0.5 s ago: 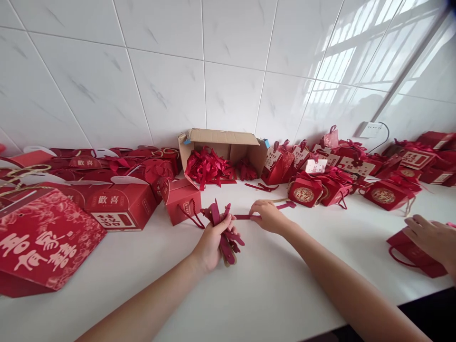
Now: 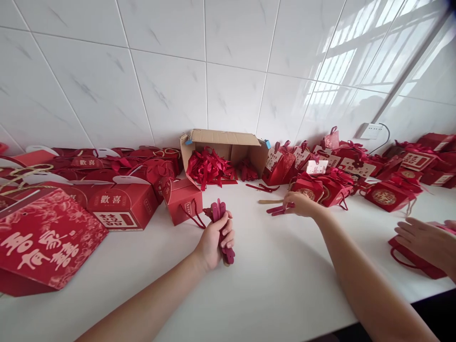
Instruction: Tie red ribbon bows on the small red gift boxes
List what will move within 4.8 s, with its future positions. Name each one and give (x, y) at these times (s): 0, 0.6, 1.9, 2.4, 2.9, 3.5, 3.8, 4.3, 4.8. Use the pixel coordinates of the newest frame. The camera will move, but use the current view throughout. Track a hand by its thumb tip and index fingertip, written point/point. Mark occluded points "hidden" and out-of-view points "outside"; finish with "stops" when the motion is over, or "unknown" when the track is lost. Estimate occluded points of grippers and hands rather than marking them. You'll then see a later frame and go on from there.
bundle of maroon and gold ribbon strips: (223, 233) (223, 233) (224, 234) (224, 234) (225, 233) (225, 234) (231, 241) (219, 221) (220, 220)
maroon ribbon strip: (279, 209) (271, 238) (271, 238) (271, 238) (281, 252) (275, 216) (243, 240) (223, 218) (229, 207)
gold-backed ribbon strip: (273, 201) (260, 215) (273, 242) (276, 245) (277, 250) (270, 211) (238, 234) (222, 216) (227, 210)
left hand: (228, 213)/(230, 220) (235, 216)/(237, 215) (235, 216)/(236, 222) (236, 216)/(237, 222) (237, 217)/(237, 222) (238, 217)/(240, 217) (243, 219)/(240, 231) (225, 202)/(223, 218) (227, 202)/(225, 215)
right hand: (284, 209)/(284, 209) (268, 214)/(264, 216) (277, 251)/(274, 242) (279, 251)/(276, 248) (281, 250)/(275, 247) (263, 211)/(263, 212) (237, 231)/(240, 229) (268, 185)/(267, 183) (263, 182)/(261, 183)

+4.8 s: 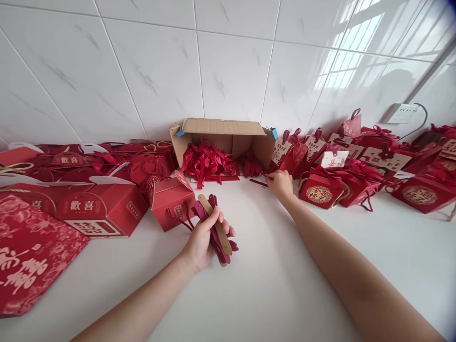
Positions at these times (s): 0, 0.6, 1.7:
bundle of maroon and gold ribbon strips: (213, 230) (214, 231) (206, 240)
maroon ribbon strip: (214, 231) (215, 231) (194, 250)
gold-backed ribbon strip: (216, 226) (216, 226) (204, 232)
thin dark red ribbon strips: (263, 181) (260, 182) (143, 293)
left hand: (222, 207)/(220, 224) (220, 207)/(220, 224) (209, 211)/(222, 223)
right hand: (268, 178)/(267, 179) (266, 185)/(264, 190) (213, 242)/(205, 248)

